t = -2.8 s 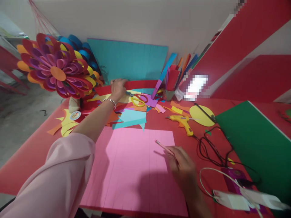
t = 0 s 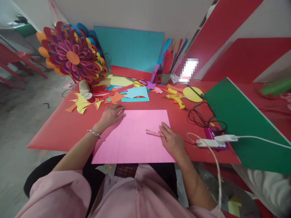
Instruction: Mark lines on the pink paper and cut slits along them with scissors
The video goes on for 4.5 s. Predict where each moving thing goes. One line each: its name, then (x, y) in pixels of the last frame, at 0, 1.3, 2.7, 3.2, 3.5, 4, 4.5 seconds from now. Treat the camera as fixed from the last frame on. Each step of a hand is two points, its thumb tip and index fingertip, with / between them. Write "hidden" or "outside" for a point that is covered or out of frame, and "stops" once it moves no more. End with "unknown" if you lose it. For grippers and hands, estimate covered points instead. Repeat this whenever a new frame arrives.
pink paper sheet: (135, 136) (137, 135) (137, 132) (136, 120) (131, 124) (132, 131) (133, 125)
pink pencil: (155, 133) (174, 100) (170, 104) (177, 101) (172, 106) (156, 113) (151, 111)
left hand: (125, 114)/(126, 109) (124, 113)/(122, 110) (116, 106)/(116, 103) (112, 106)/(110, 107) (110, 106)/(108, 107) (122, 97)/(119, 98) (126, 94)/(127, 88)
right hand: (162, 133)/(159, 127) (170, 104)/(168, 107) (165, 108)/(175, 113) (170, 105)/(175, 111) (166, 107)/(168, 109) (151, 118)/(151, 118) (149, 115)/(157, 120)

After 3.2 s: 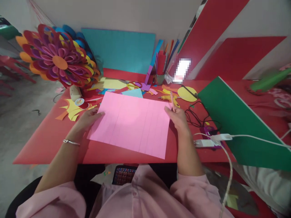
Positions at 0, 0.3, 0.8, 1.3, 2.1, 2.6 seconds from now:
pink paper sheet: (132, 123) (127, 127) (128, 135) (129, 129) (130, 124) (128, 121)
pink pencil: (172, 101) (168, 106) (151, 114) (147, 113) (149, 113) (153, 107)
left hand: (106, 110)/(104, 111) (103, 110)/(101, 111) (115, 100)/(113, 102) (119, 97)/(121, 90) (129, 115)/(130, 109) unknown
right hand: (165, 106)/(171, 111) (161, 108)/(164, 109) (146, 120)/(147, 120) (145, 117)/(153, 121) (147, 115)/(153, 119) (149, 112)/(156, 117)

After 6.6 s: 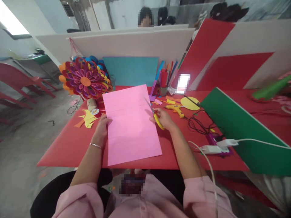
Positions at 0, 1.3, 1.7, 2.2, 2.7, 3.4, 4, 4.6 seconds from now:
pink paper sheet: (131, 124) (138, 117) (138, 113) (135, 110) (136, 112) (137, 118) stops
yellow and red scissors: (155, 116) (161, 103) (175, 141) (163, 157) (161, 155) (160, 147) stops
left hand: (113, 121)/(113, 115) (131, 128)/(135, 125) (140, 122)/(138, 115) (133, 112)/(139, 108) (134, 113)/(140, 109) (136, 121)/(142, 114) stops
right hand: (149, 118)/(153, 111) (153, 103)/(156, 101) (170, 140)/(166, 131) (159, 159)/(153, 145) (155, 158)/(151, 143) (154, 148)/(149, 136) (154, 148)/(149, 136) (153, 149)/(148, 138)

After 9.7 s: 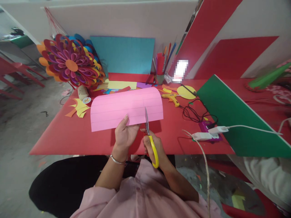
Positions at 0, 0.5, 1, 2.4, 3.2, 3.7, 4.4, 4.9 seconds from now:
pink paper sheet: (126, 108) (127, 109) (127, 109) (131, 110) (134, 113) (134, 117) stops
yellow and red scissors: (150, 136) (150, 136) (150, 137) (152, 140) (154, 145) (157, 153) (160, 153) (160, 144)
left hand: (128, 113)/(134, 107) (128, 113)/(134, 107) (128, 114)/(135, 107) (127, 114)/(129, 114) (133, 122)/(134, 122) (136, 132)/(136, 129) (138, 135)/(142, 134) (138, 134)/(141, 132)
right hand: (143, 135)/(140, 131) (144, 136)/(140, 132) (144, 136)/(140, 132) (144, 140)/(158, 124) (149, 149)/(154, 141) (150, 155)/(155, 141) (154, 156)/(155, 146) unknown

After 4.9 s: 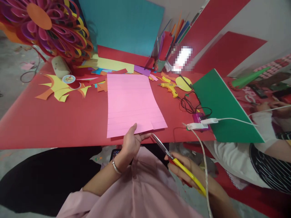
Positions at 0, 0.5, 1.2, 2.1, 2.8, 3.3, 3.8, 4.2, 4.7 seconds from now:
pink paper sheet: (132, 105) (131, 107) (132, 107) (134, 111) (134, 109) (135, 110) (131, 107) (129, 106) (129, 107)
yellow and red scissors: (160, 134) (161, 126) (164, 152) (158, 146) (157, 142) (157, 141) (154, 135) stops
left hand: (137, 124)/(139, 122) (134, 126)/(140, 124) (131, 124)/(138, 119) (133, 129)/(143, 127) (139, 129)/(139, 136) (137, 128)/(139, 137) (134, 124)/(135, 130) stops

